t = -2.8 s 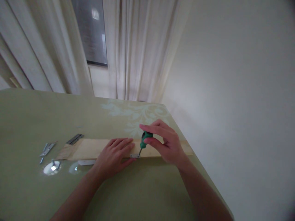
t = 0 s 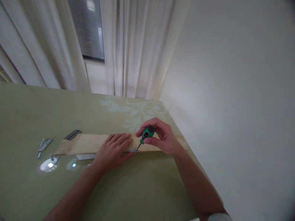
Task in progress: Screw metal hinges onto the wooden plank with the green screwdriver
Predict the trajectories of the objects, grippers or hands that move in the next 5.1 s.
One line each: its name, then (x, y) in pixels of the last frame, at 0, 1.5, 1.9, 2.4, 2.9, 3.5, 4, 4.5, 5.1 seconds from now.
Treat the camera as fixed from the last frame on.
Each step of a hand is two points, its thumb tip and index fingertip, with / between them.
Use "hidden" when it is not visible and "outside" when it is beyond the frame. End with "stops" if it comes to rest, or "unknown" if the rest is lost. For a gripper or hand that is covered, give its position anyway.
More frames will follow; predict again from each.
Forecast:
right hand: (143, 140)/(140, 125) (144, 134)/(140, 119) (140, 131)/(143, 124) (142, 136)/(140, 125) (143, 131)/(137, 122) (142, 126)/(144, 124) (141, 129)/(143, 120) (143, 135)/(134, 118) (140, 132)/(137, 121)

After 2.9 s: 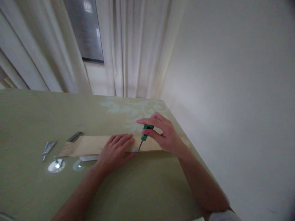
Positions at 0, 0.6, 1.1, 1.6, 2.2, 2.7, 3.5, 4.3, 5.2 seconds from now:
right hand: (143, 131)/(137, 123) (142, 126)/(145, 124) (141, 129)/(143, 119) (143, 136)/(133, 118) (141, 132)/(137, 122) (138, 139)/(134, 121) (142, 138)/(135, 122) (148, 138)/(136, 126) (143, 137)/(140, 123)

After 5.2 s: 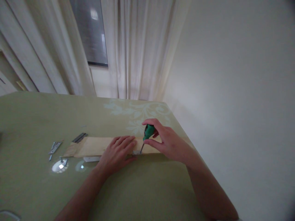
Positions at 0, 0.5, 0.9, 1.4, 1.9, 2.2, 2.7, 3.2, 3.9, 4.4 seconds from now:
green screwdriver: (147, 135) (160, 125) (160, 125) (162, 124) (170, 141) (162, 185) (168, 186) (173, 166) (157, 148) (157, 149)
wooden plank: (127, 146) (127, 146) (127, 146) (127, 146) (127, 146) (127, 146) (132, 154) (133, 157) (135, 151) (134, 151)
small metal hinge: (137, 152) (137, 152) (137, 152) (137, 152) (137, 152) (137, 152) (137, 161) (138, 161) (140, 157) (139, 156)
left hand: (134, 155)/(137, 143) (133, 148)/(136, 143) (136, 152)/(139, 150) (139, 158)/(140, 151) (132, 154)/(136, 145) (130, 152)/(136, 148) (128, 163)/(134, 152) (132, 160)/(133, 160) (134, 158)/(139, 156) (133, 158)/(138, 155)
right hand: (145, 140)/(142, 125) (156, 129)/(162, 113) (156, 128)/(163, 112) (157, 127)/(164, 111) (170, 144)/(184, 141) (166, 187)/(167, 179) (172, 193)/(167, 183) (176, 171)/(174, 160) (159, 158)/(154, 152) (160, 159)/(153, 152)

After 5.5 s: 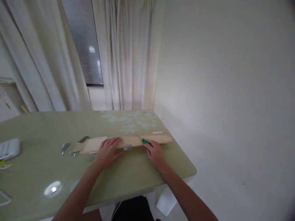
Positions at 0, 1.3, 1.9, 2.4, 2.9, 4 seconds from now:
green screwdriver: (143, 141) (155, 136) (142, 125) (128, 118) (126, 121) (126, 123)
small metal hinge: (128, 147) (128, 141) stops
left hand: (122, 151)/(121, 140) (106, 148)/(111, 135) (120, 147)/(126, 131) (122, 146)/(126, 139) (122, 146)/(127, 139) (122, 145)/(129, 134)
right hand: (148, 147)/(142, 144) (155, 143)/(152, 139) (142, 127)/(144, 121) (124, 118)/(126, 115) (121, 121)/(123, 118) (124, 121)/(122, 118)

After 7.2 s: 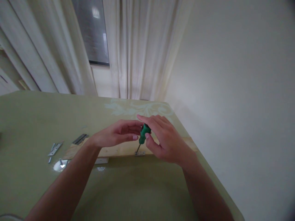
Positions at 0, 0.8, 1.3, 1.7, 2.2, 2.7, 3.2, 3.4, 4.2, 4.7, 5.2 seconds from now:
green screwdriver: (143, 136) (142, 134) (140, 133) (142, 132) (142, 132) (142, 132) (141, 133) (141, 132) (142, 133) (141, 132) (140, 130)
left hand: (139, 139)/(149, 129) (141, 141)/(145, 136) (140, 135)/(149, 127) (148, 144)/(148, 126) (144, 139)/(147, 128) (142, 138)/(147, 130) (142, 140)/(146, 135) (146, 143)/(149, 131) (142, 141)/(147, 135) (142, 141)/(145, 137) (143, 141)/(142, 138)
right hand: (147, 134)/(136, 118) (138, 137)/(136, 118) (146, 131)/(135, 117) (139, 132)/(137, 121) (138, 134)/(138, 120) (139, 134)/(139, 120) (148, 132)/(139, 116) (137, 135)/(137, 122) (145, 131)/(136, 116) (144, 132)/(136, 114) (138, 134)/(135, 114)

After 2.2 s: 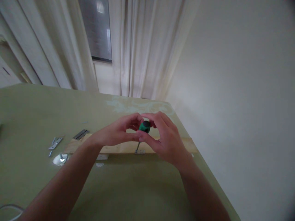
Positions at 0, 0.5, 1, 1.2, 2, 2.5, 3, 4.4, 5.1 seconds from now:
left hand: (145, 138)/(148, 127) (144, 137)/(148, 130) (143, 139)/(147, 134) (147, 142)/(150, 131) (143, 140)/(148, 135) (143, 140)/(146, 137) (143, 140)/(143, 137) (145, 140)/(148, 133) (145, 140)/(151, 130)
right hand: (140, 133)/(140, 118) (141, 133)/(141, 118) (150, 131)/(141, 115) (138, 134)/(139, 121) (146, 130)/(139, 115) (145, 131)/(138, 113) (139, 133)/(137, 113) (138, 131)/(143, 113) (146, 131)/(141, 108)

